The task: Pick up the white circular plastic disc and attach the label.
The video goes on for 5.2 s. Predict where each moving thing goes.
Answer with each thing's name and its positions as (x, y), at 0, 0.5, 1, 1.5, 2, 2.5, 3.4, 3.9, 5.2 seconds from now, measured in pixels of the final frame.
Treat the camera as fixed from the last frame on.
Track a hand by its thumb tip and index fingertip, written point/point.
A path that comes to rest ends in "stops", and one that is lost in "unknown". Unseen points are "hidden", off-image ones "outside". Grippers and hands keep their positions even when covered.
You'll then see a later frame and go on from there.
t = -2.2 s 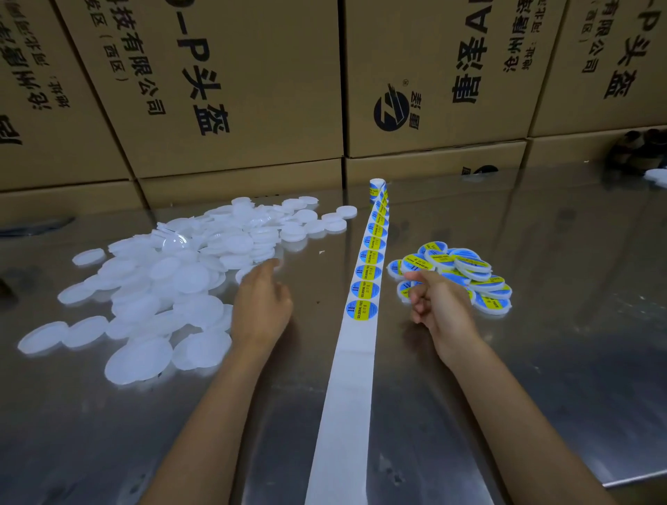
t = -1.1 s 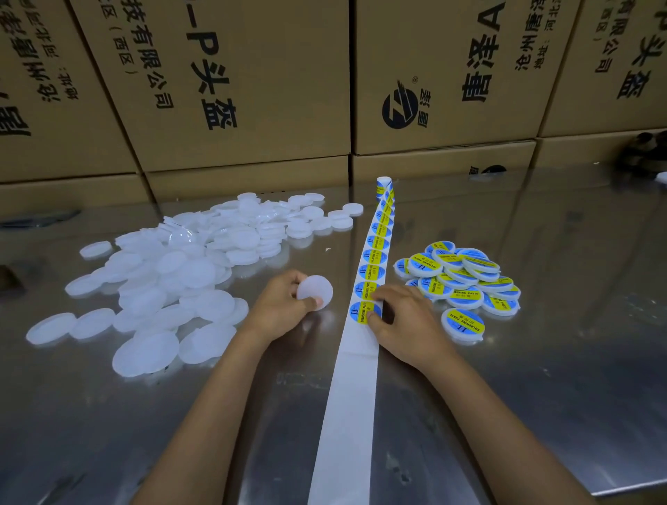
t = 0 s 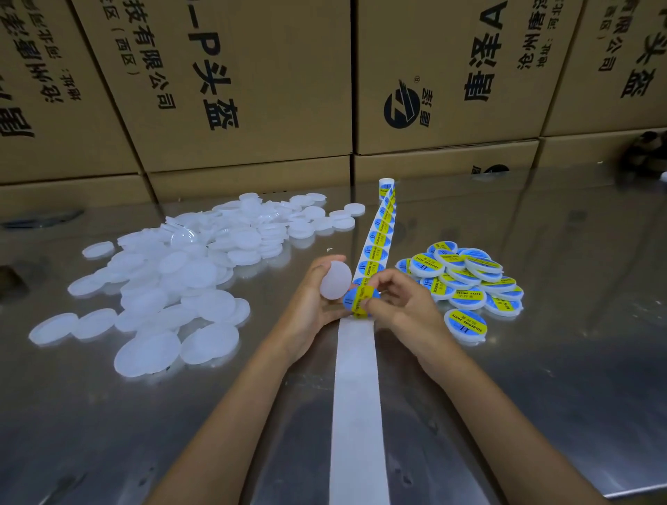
white plastic disc: (335, 280) (349, 292) (361, 294) (364, 292) (366, 289) (357, 295) (360, 287) (356, 288) (522, 275)
round blue and yellow label: (361, 300) (371, 290) (370, 292) (365, 291) (366, 289) (359, 294) (360, 287) (356, 288) (522, 273)
long white label backing strip: (356, 331) (370, 335) stops
left hand: (329, 266)/(347, 261) (344, 277)/(363, 270) (352, 283)/(375, 268) (356, 281)/(374, 268) (360, 279)/(380, 266) (355, 278)/(347, 281) (354, 269)/(350, 270) (361, 279)/(347, 275) (223, 301)/(198, 295)
right hand: (361, 304)/(366, 295) (368, 292)/(379, 281) (366, 296)/(378, 281) (362, 295)/(377, 271) (362, 282)/(372, 305) (346, 297)/(378, 314) (365, 280)/(374, 313) (362, 279)/(365, 308) (403, 272)/(389, 278)

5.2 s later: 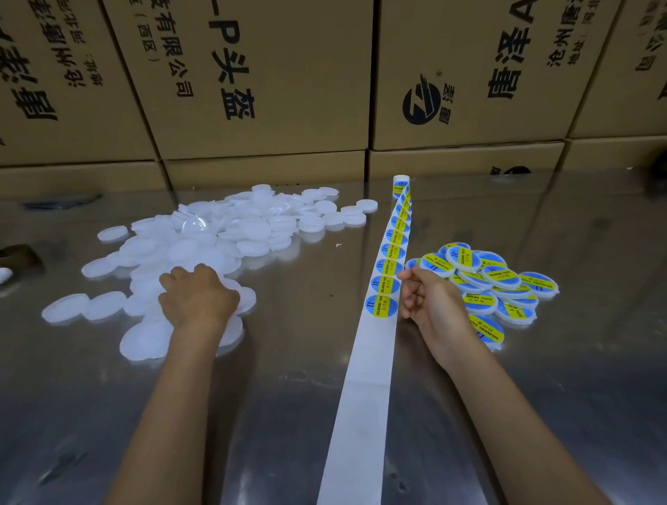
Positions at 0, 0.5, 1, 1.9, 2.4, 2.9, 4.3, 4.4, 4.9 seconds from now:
white plastic disc: (217, 291) (270, 266) (327, 270) (338, 280) (360, 288) (373, 290) (368, 285) (367, 281) (378, 290)
round blue and yellow label: (381, 306) (381, 306) (356, 323) (372, 292) (379, 288) (376, 289) (368, 285) (367, 281) (378, 290)
long white label backing strip: (375, 335) (375, 335) (352, 344) (359, 329) (374, 338) stops
left hand: (229, 291)/(205, 284) (273, 257)/(266, 270) (332, 273)/(337, 252) (331, 264)/(352, 262) (354, 271)/(376, 264) (363, 275)/(386, 267) (365, 285)/(361, 270) (364, 277)/(356, 267) (381, 291)/(378, 267)
right hand: (412, 273)/(397, 278) (399, 282)/(395, 281) (357, 316)/(362, 302) (375, 300)/(379, 289) (371, 289)/(384, 278) (367, 293)/(380, 280) (375, 276)/(394, 302) (356, 293)/(389, 307) (393, 273)/(397, 310)

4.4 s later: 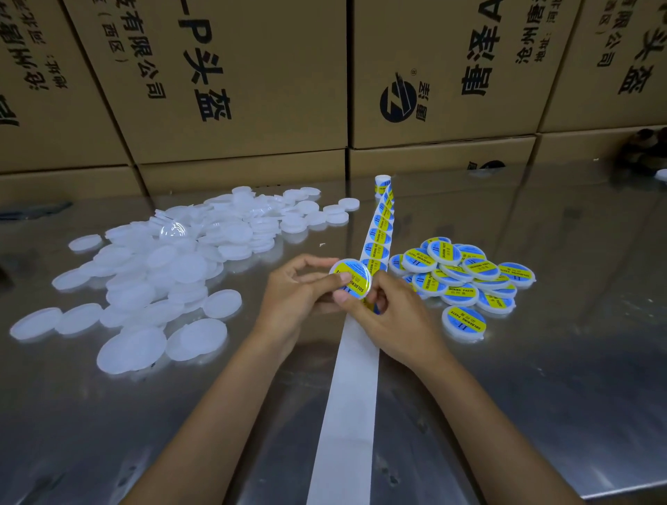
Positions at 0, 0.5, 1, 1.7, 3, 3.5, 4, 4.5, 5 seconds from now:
white plastic disc: (350, 279) (362, 287) (348, 284) (350, 287) (453, 301) stops
white plastic disc: (222, 304) (222, 304) (222, 304) (222, 304) hidden (258, 294) (297, 276) (309, 283) (321, 286)
round blue and yellow label: (350, 279) (362, 287) (348, 284) (350, 287) (453, 300) stops
round blue and yellow label: (365, 296) (365, 296) (365, 296) (365, 296) (365, 296) (365, 296) (365, 296) (352, 320) (342, 328)
long white label backing strip: (361, 335) (361, 335) (361, 335) (361, 335) (361, 335) (361, 335) (361, 335) (358, 345) (349, 350)
left hand: (347, 275)/(340, 265) (365, 288)/(361, 265) (349, 264)/(331, 272) (341, 263)/(346, 262) (238, 306)/(228, 286) (255, 299)/(270, 271) (289, 258)/(305, 252) (308, 288)/(322, 261) (325, 282)/(339, 258)
right hand: (340, 292)/(373, 304) (376, 270)/(382, 306) (348, 283)/(365, 312) (355, 277)/(368, 318) (380, 287)/(369, 296) (372, 286)/(369, 295) (372, 297)/(366, 282) (354, 318)/(355, 288) (350, 325)/(351, 312)

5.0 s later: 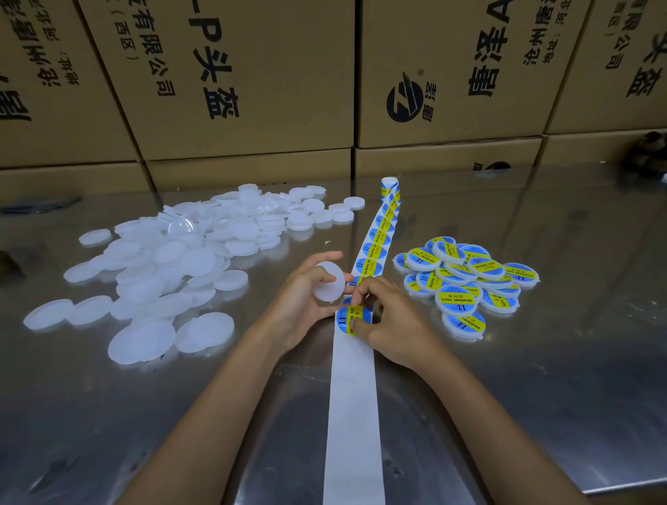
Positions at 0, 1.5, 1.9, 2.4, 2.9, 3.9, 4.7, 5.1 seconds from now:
white plastic disc: (328, 281) (358, 289) (358, 281) (366, 292) (352, 279) (366, 283) (415, 250) (461, 279)
round blue and yellow label: (353, 319) (360, 288) (358, 281) (366, 291) (352, 279) (366, 283) (415, 249) (461, 278)
left hand: (331, 278)/(345, 256) (357, 272)/(383, 263) (358, 266)/(382, 257) (367, 293)/(375, 270) (349, 261)/(353, 254) (361, 270)/(361, 265) (313, 249)/(321, 260) (290, 277)/(291, 265)
right hand: (355, 321)/(357, 308) (356, 292)/(366, 275) (347, 287)/(388, 300) (387, 268)/(398, 295) (343, 292)/(363, 306) (378, 269)/(388, 310) (415, 256)/(395, 276) (422, 258)/(394, 268)

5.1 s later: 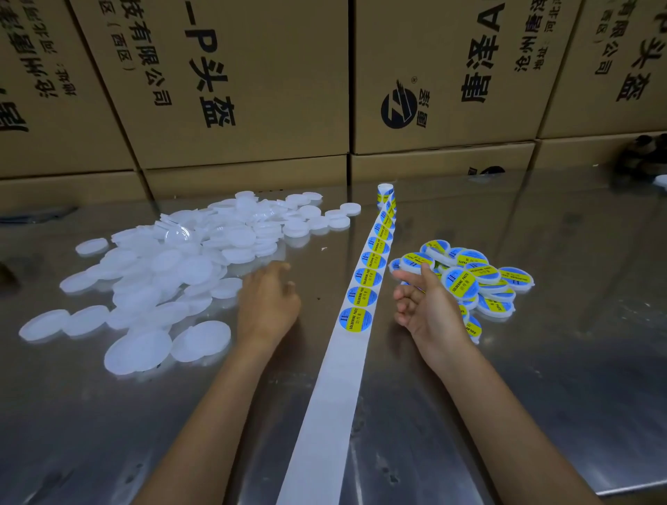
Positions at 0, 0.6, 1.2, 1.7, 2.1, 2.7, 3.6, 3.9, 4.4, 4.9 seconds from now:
white plastic disc: (226, 287) (261, 279) (366, 281) (316, 275) (325, 280) (328, 284) (356, 295) (358, 295) (354, 287) (361, 295)
round blue and yellow label: (355, 320) (355, 320) (355, 320) (355, 320) (344, 332) (346, 324) (359, 292) (359, 294) (354, 287) (361, 295)
long white label backing strip: (349, 342) (349, 342) (349, 342) (349, 342) (342, 353) (346, 349) (349, 341) stops
left hand: (286, 284)/(287, 272) (260, 277)/(259, 275) (358, 280)/(365, 255) (316, 278)/(327, 252) (325, 282)/(334, 258) (328, 286)/(338, 261) (338, 265)/(370, 274) (342, 265)/(370, 273) (339, 263)/(367, 266) (345, 265)/(375, 273)
right hand: (417, 264)/(389, 274) (404, 268)/(382, 284) (378, 278)/(357, 283) (363, 310)/(358, 292) (350, 327)/(344, 297) (354, 319)/(352, 311) (355, 295)/(369, 283) (354, 298)/(366, 283) (336, 297)/(373, 276) (367, 273)/(381, 288)

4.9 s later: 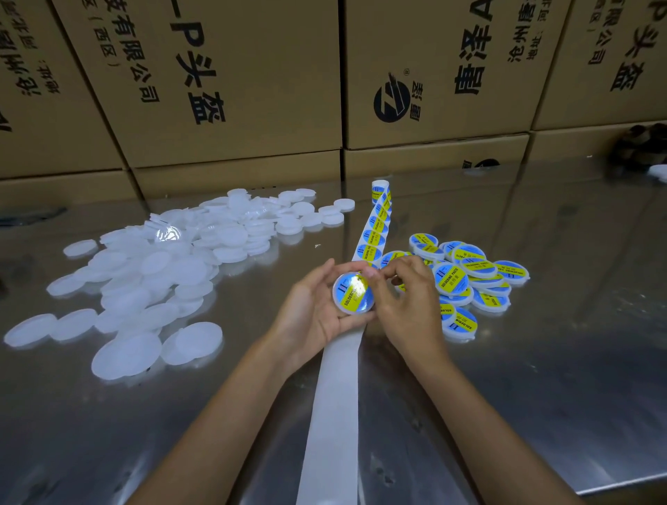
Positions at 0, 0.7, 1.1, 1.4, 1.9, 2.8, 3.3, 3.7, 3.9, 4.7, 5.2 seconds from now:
white plastic disc: (353, 293) (345, 289) (344, 295) (341, 288) (343, 287) (446, 267) stops
white plastic disc: (194, 288) (194, 288) (194, 288) (194, 288) (194, 288) (194, 288) (248, 279) (292, 271) (314, 264) (326, 277) (323, 279)
round blue and yellow label: (353, 293) (345, 289) (344, 295) (341, 288) (343, 287) (446, 266) stops
round blue and yellow label: (347, 307) (347, 307) (347, 307) (347, 307) (347, 307) (347, 307) (347, 307) (347, 307) (341, 315) (334, 323) (336, 320)
long white label backing strip: (343, 342) (343, 342) (343, 342) (343, 342) (343, 342) (343, 342) (343, 342) (343, 342) (338, 341) (331, 348) (344, 345)
left hand: (337, 263)/(368, 270) (331, 259)/(363, 267) (338, 271)/(363, 274) (348, 302)/(359, 268) (336, 276)/(352, 259) (251, 286)/(263, 264) (204, 292)/(204, 291) (278, 263)/(282, 269) (300, 263)/(308, 268) (313, 272)/(317, 279) (310, 272)/(314, 282)
right hand: (360, 270)/(375, 285) (332, 296)/(364, 285) (358, 283)/(367, 288) (368, 275)/(362, 282) (331, 300)/(359, 278) (354, 302)/(352, 294) (351, 303)/(352, 305) (351, 311)/(350, 290) (349, 312)/(343, 299) (343, 313)/(348, 301) (345, 312)/(340, 303)

